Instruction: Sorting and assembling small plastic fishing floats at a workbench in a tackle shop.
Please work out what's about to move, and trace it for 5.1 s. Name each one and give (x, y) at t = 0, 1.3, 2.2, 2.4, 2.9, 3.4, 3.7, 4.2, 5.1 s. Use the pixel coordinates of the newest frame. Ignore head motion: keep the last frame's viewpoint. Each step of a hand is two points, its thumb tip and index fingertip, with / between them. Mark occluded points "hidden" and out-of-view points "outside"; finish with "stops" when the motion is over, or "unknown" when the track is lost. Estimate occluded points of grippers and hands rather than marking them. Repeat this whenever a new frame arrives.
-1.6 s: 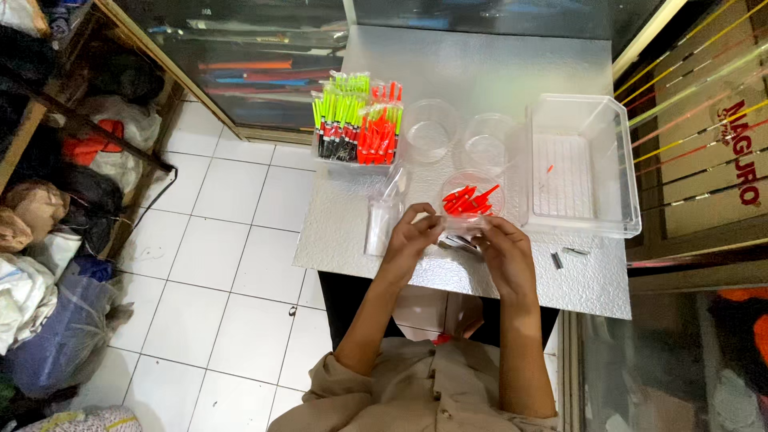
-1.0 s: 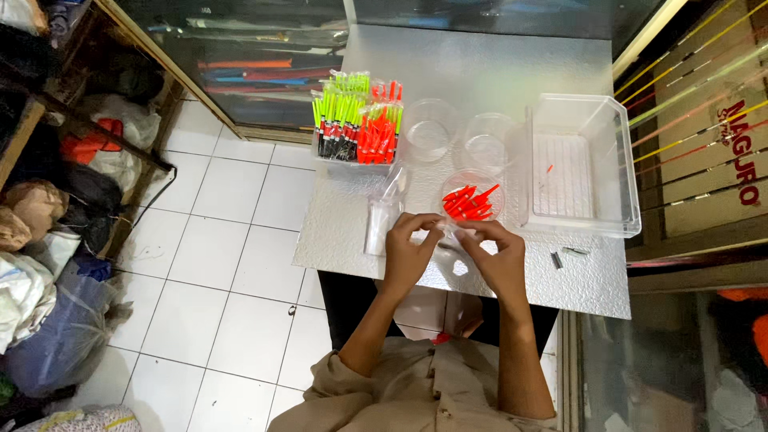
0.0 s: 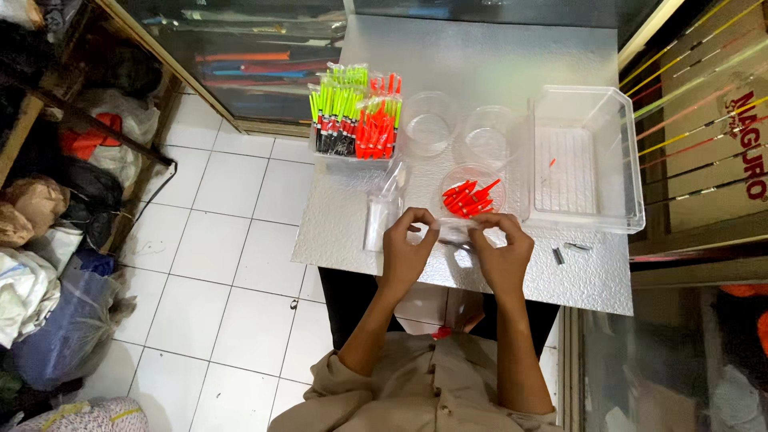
small clear plastic bag: (454, 230) (461, 232) (455, 222) (451, 224) (430, 215) (424, 216) (423, 217) (426, 219) (434, 224)
bunch of red fishing floats: hidden hidden hidden hidden hidden hidden hidden (457, 203) (450, 224)
left hand: (436, 228)/(433, 224) (438, 236)/(450, 239) (442, 230)/(438, 200) (444, 228)/(444, 217) (424, 225)/(425, 216) (416, 225)/(419, 218) (416, 227)/(419, 220) (421, 227)/(423, 218) (423, 226)/(422, 220)
right hand: (473, 229)/(475, 221) (474, 232)/(476, 234) (461, 233)/(470, 207) (454, 233)/(463, 209) (501, 192)/(488, 186) (487, 191)/(484, 190) (480, 191)/(472, 187) (471, 214)/(459, 193) (467, 234)/(462, 219)

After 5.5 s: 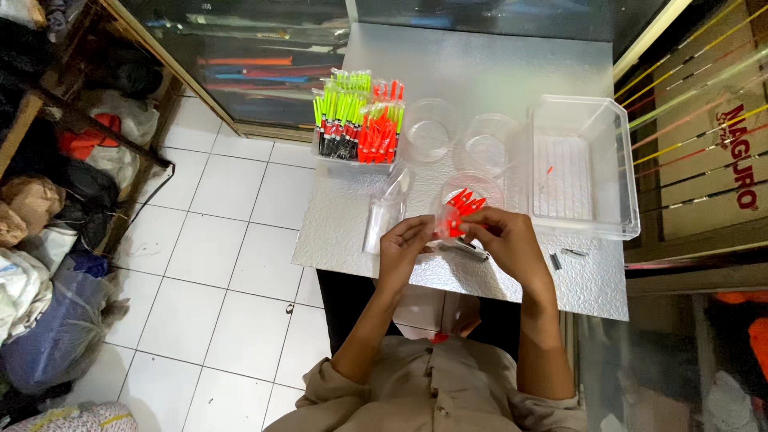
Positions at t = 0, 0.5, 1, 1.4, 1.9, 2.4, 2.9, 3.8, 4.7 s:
small clear plastic bag: (443, 226) (434, 232) (432, 247) (445, 238) (442, 235) (450, 234) (437, 244) (427, 233) (429, 232)
bunch of red fishing floats: (452, 227) (436, 237) (435, 250) (445, 241) (448, 240) (448, 238) (445, 246) (433, 238) (435, 237)
left hand: (432, 227)/(430, 217) (424, 223)/(425, 219) (423, 240)/(425, 235) (437, 241)/(436, 230) (435, 237)/(433, 230) (440, 248)/(439, 218) (430, 241)/(430, 235) (416, 240)/(415, 232) (419, 239)/(419, 233)
right hand: (461, 227)/(458, 223) (447, 239)/(445, 229) (448, 254)/(447, 242) (454, 248)/(457, 237) (458, 242)/(461, 230) (470, 239)/(470, 234) (462, 251)/(454, 246) (478, 210)/(473, 204) (469, 215)/(463, 212)

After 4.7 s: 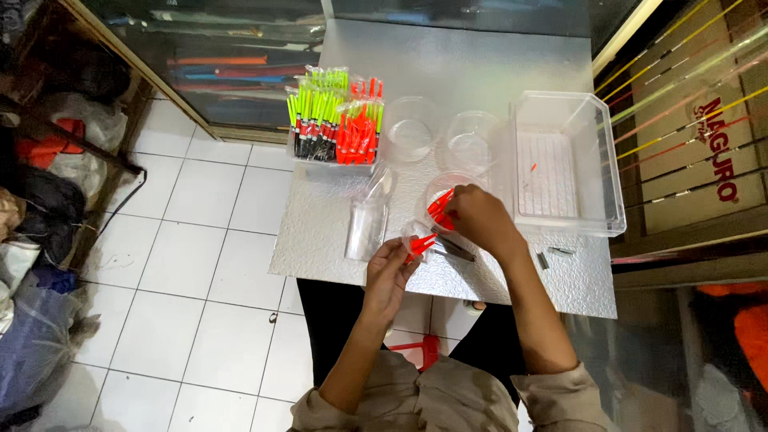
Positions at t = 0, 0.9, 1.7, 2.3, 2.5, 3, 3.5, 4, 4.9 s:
small clear plastic bag: (415, 239) (421, 240) (431, 247) (433, 256) (435, 255) (429, 259) (432, 244) (420, 261) (402, 255)
bunch of red fishing floats: (443, 209) (437, 238) (445, 240) (442, 249) (442, 249) (433, 251) (433, 240) (418, 256) (400, 250)
left hand: (405, 246)/(404, 240) (411, 246)/(410, 240) (420, 247)/(421, 240) (428, 256)/(427, 240) (433, 258)/(431, 240) (425, 258)/(426, 244) (430, 258)/(426, 234) (424, 274)/(418, 260) (404, 264)/(400, 245)
right hand: (455, 220)/(450, 217) (444, 242)/(441, 239) (472, 225)/(480, 212) (451, 236)/(456, 230) (448, 239)/(450, 233) (438, 253)/(435, 238) (436, 263)/(447, 237) (438, 274)/(443, 247) (448, 237)/(452, 227)

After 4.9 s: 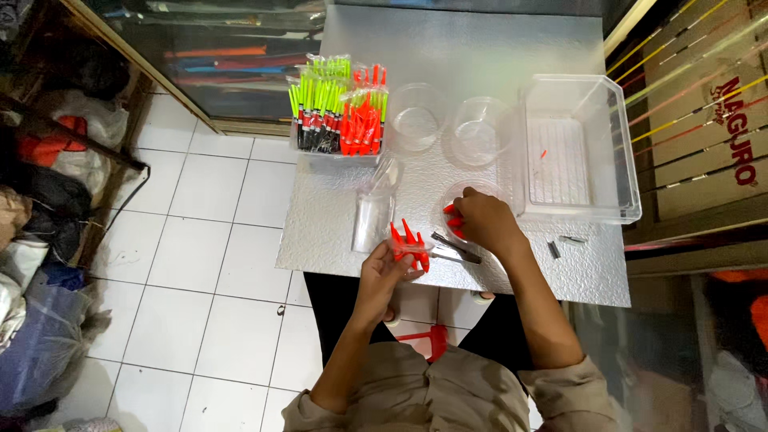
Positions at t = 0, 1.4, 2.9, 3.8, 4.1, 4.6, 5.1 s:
small clear plastic bag: (409, 247) (414, 251) (429, 247) (421, 252) (420, 251) (425, 247) (423, 244)
bunch of red fishing floats: (408, 242) (413, 247) (433, 242) hidden hidden hidden hidden
pair of red fishing floats: hidden (461, 218) (473, 206) (443, 240) (439, 243) (436, 241) (430, 234)
left hand: (411, 256)/(408, 237) (416, 258)/(413, 243) (432, 254)/(427, 242) (426, 256)/(417, 244) (422, 253)/(413, 241) (430, 252)/(419, 243) (421, 242)/(409, 238)
right hand: (456, 227)/(460, 217) (459, 235)/(455, 223) (482, 212)/(474, 201) (444, 250)/(439, 238) (442, 250)/(437, 243) (444, 248)/(436, 238) (430, 245)/(434, 214)

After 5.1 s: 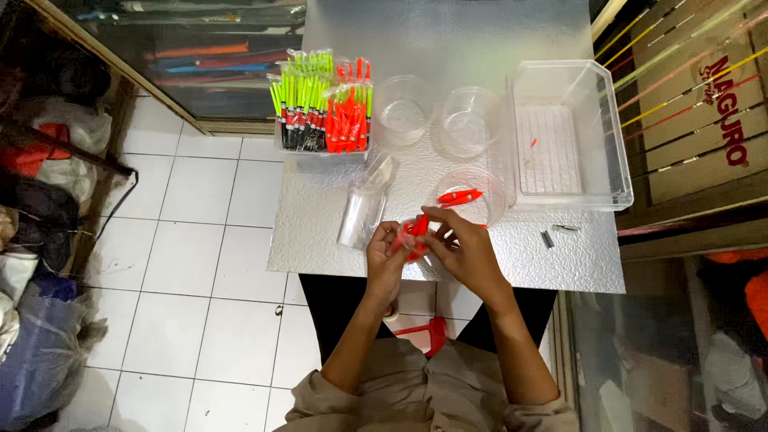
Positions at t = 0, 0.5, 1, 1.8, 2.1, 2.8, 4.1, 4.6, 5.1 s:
red fishing float: (457, 196) (457, 196) (457, 196) (457, 196) (457, 196) (457, 196) (455, 194) (426, 231) (420, 231)
left hand: (411, 237)/(400, 232) (424, 250)/(409, 236) (425, 249)/(411, 221) (407, 239)/(420, 214) (409, 240)/(419, 218) (414, 256)/(413, 221) (416, 253)/(409, 231) stops
right hand: (420, 239)/(422, 208) (424, 238)/(441, 219) (437, 246)/(434, 243) (432, 240)/(424, 219) (430, 239)/(415, 231) (437, 243)/(425, 235) (461, 200)/(453, 191) (435, 239)/(430, 230) (429, 235)/(424, 224)

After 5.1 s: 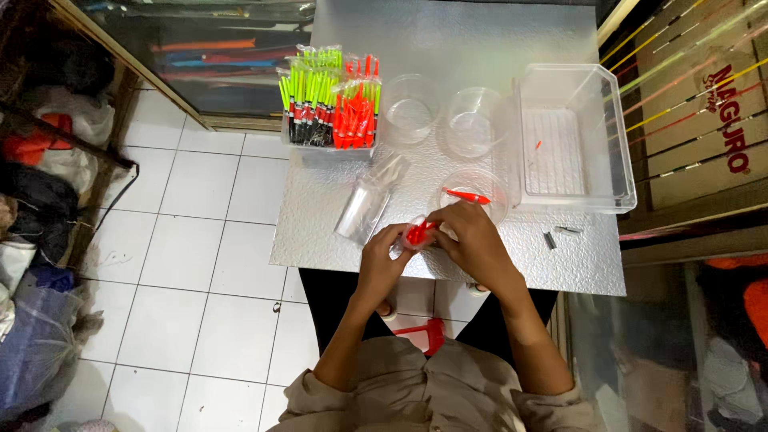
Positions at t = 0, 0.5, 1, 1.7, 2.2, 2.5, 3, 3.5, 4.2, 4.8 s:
red fishing float: (468, 197) (468, 197) (461, 196) (458, 201) (439, 228) (421, 234) (413, 241) hidden hidden hidden
red fishing float: (466, 225) (466, 225) (466, 225) (466, 225) (466, 225) (466, 225) (466, 225) (466, 225) (456, 226) (442, 226)
right hand: (431, 233)/(427, 223) (425, 238)/(418, 237) (471, 204)/(461, 201) (463, 206)/(452, 193) (435, 229)/(431, 219) (430, 228)/(424, 223) (423, 234)/(417, 230) (473, 212)/(465, 202) (458, 231)/(464, 227) (446, 230)/(438, 222)

